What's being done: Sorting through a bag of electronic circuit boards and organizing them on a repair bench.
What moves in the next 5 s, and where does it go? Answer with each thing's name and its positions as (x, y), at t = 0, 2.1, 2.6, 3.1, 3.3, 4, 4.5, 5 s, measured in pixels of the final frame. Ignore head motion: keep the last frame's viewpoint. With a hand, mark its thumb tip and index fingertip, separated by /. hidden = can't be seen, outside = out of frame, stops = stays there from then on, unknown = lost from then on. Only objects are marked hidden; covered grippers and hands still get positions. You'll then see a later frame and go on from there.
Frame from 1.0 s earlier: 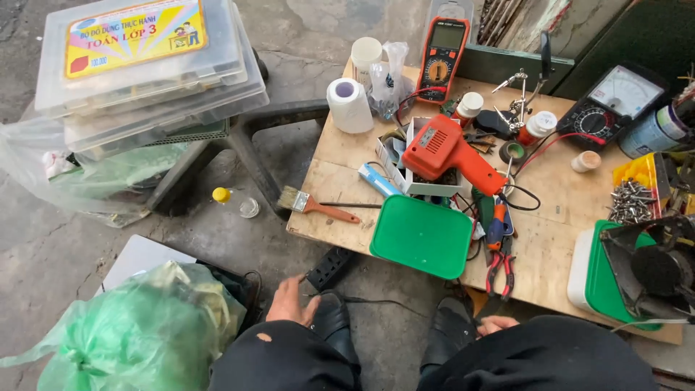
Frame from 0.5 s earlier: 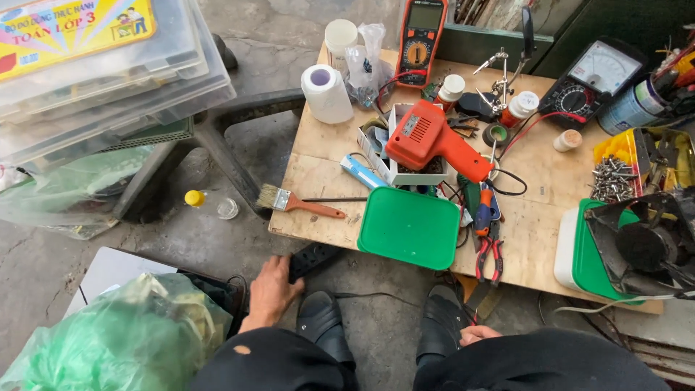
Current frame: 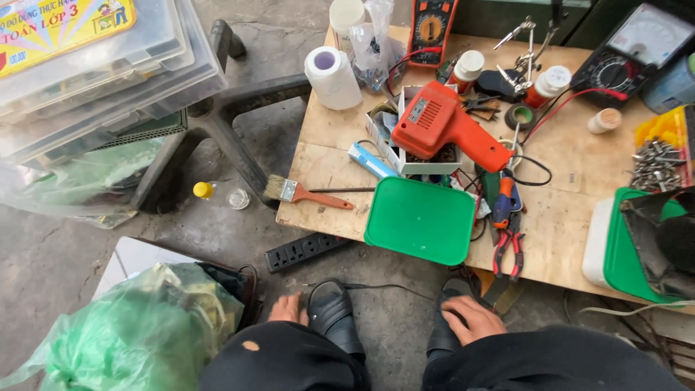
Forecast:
red soldering gun: (443, 125) (443, 125) (443, 125) (443, 125) (437, 125) (556, 203) (568, 196) (568, 194)
white two-compartment box: (426, 154) (426, 154) (426, 154) (426, 154) (426, 154) (426, 154) (434, 132) (438, 125)
red and black test leads: hidden (488, 309) (543, 305) (507, 255) stops
right hand: (439, 313)/(432, 297) (452, 320)/(453, 299) (568, 362)/(561, 365) (529, 223)/(539, 201) (483, 167)/(485, 116) (556, 248)/(587, 223) (548, 239)/(602, 214) (477, 141)/(472, 136)

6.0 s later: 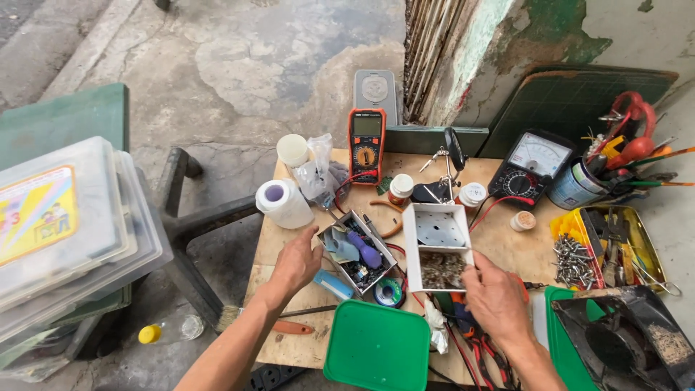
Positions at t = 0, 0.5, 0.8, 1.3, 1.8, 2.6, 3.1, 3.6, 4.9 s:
white two-compartment box: (440, 248) (319, 271) (261, 280) (284, 262) (293, 260) stops
plastic container with green lid: (377, 346) (377, 346) (377, 346) (374, 347) (377, 344) (403, 305) (408, 290) (374, 295) (374, 295)
left hand: (320, 245)/(316, 226) (300, 280)/(288, 261) (242, 283)/(226, 276) (266, 261)/(257, 248) (314, 325)/(317, 301) (360, 310)/(356, 275) (359, 317)/(355, 285) outside outside
right hand: (474, 269)/(459, 268) (354, 279)/(349, 288) (312, 293)/(307, 276) (406, 336)/(405, 311) (383, 383)/(378, 333) (412, 347)/(407, 295) (421, 334)/(408, 285) unknown

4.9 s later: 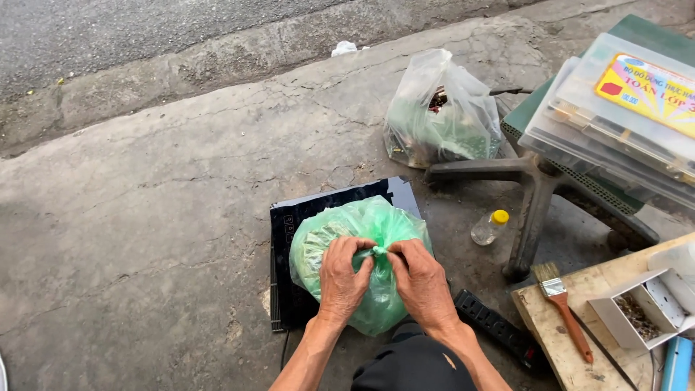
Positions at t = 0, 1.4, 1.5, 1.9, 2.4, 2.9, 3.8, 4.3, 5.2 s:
large pale green plastic bag: (364, 261) (366, 264) (365, 263) (362, 266) (358, 266) (362, 266) (374, 291) (374, 282) (361, 268)
small bright green plastic bag: hidden hidden hidden (363, 253) (363, 253) (365, 251) (360, 226) (338, 188) (215, 331)
left hand: (370, 257)/(373, 248) (363, 251)/(366, 245) (354, 249)/(355, 245) (274, 267)/(262, 251) (342, 281)/(319, 242) (333, 292)/(333, 282) (334, 196)/(333, 184) (256, 143)/(285, 101) (187, 306)/(193, 321)
right hand: (390, 257)/(389, 256) (392, 265)/(389, 244) (393, 259)/(394, 247) (452, 255)/(449, 242) (398, 273)/(414, 247) (381, 273)/(383, 261) (416, 308)/(421, 263) (403, 313)/(411, 275) (375, 321)/(358, 297)

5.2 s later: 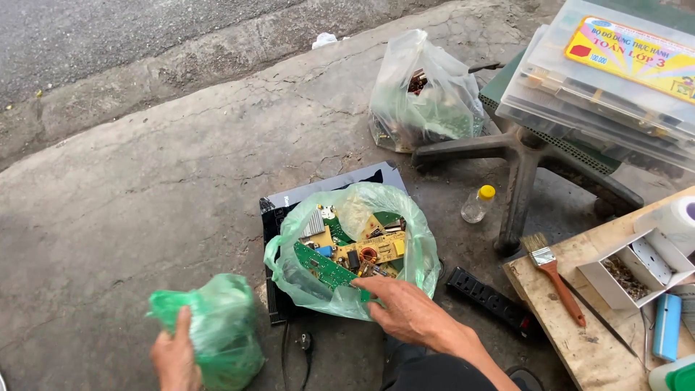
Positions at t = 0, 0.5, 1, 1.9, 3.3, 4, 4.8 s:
large pale green plastic bag: (354, 252) (360, 252) (359, 272) stops
small bright green plastic bag: (215, 329) (234, 324) stops
small brown circuit board: (375, 270) (375, 270) (368, 274) (363, 290) stops
long green circuit board: (328, 269) (355, 282) (350, 287) (333, 311) (340, 316) hidden hidden
left hand: (185, 305)/(192, 321) (328, 283)/(335, 277) (316, 276)/(329, 261) (308, 277)/(312, 283) (320, 296)/(327, 271) (342, 304)/(337, 289) (343, 303)/(337, 291)
right hand: (371, 302)/(353, 281) (373, 252)/(357, 235) (372, 292)/(378, 288) (378, 293)/(381, 282) (384, 284)/(387, 288) (388, 290)/(389, 288) (395, 288)/(389, 280)

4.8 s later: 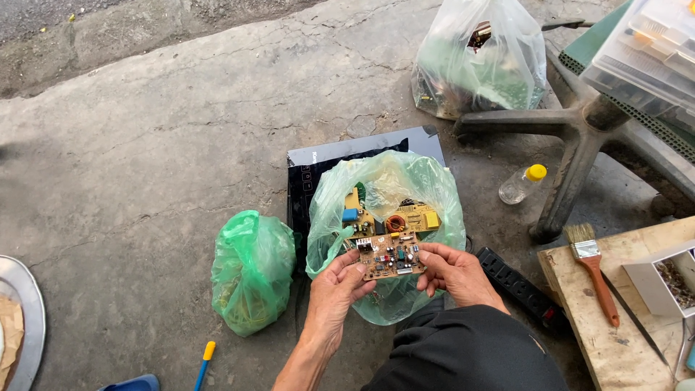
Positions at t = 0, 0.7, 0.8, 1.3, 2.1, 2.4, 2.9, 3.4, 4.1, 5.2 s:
small brown circuit board: (390, 255) (392, 257) (392, 256) (394, 262) (395, 259) (395, 262) (397, 261) (396, 261) (394, 262) (421, 247)
left hand: (364, 264)/(358, 251) (366, 265)/(363, 254) (365, 264)/(363, 253) (372, 260)/(369, 262) (370, 263)/(370, 256) (372, 270)/(371, 262) (371, 271)/(371, 259) (369, 273)/(369, 260) (368, 272)/(369, 260) (383, 234)/(385, 223)
right hand: (420, 256)/(413, 247) (423, 257)/(414, 249) (424, 257)/(416, 247) (425, 252)/(416, 242) (424, 256)/(415, 245) (425, 256)/(418, 246) (427, 257)/(421, 246) (424, 260)/(418, 245) (424, 259)/(418, 247) (433, 246)/(444, 241)

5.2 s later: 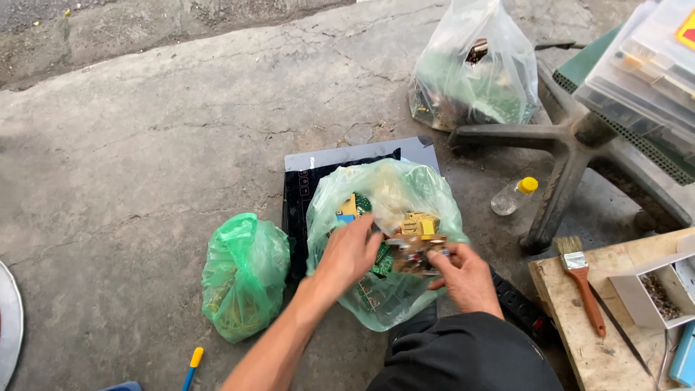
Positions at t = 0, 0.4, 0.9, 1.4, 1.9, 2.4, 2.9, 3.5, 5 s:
large pale green plastic bag: (382, 243) (401, 216) (399, 203) (397, 204) (395, 206) (398, 217) (385, 216) (375, 222) (369, 228)
small brown circuit board: (417, 254) (468, 210) (461, 170) (459, 174) (460, 189) (472, 196) (469, 203) (397, 204) hidden
long yellow circuit board with copper coil: (415, 226) (415, 226) (415, 226) (415, 226) (415, 226) (408, 225) (341, 197) (314, 217) (307, 229)
tan circuit board with red dots: hidden (390, 187) (394, 189) (393, 187) (408, 170) (390, 196) stops
left hand: (379, 240)/(382, 229) (378, 181)/(385, 159) (382, 195)/(385, 171) (388, 171)/(377, 178) (396, 167)/(398, 161) (388, 253)/(397, 213) (346, 218)/(342, 194) (313, 235)/(319, 205) (314, 246)/(322, 212)
right hand: (430, 253)/(440, 248) (459, 221)/(480, 222) (458, 177)/(476, 174) (458, 180)/(474, 176) (462, 194)/(477, 191) (481, 201)/(496, 198) (464, 223)/(484, 202) (396, 208)/(402, 198) (406, 190)/(396, 185)

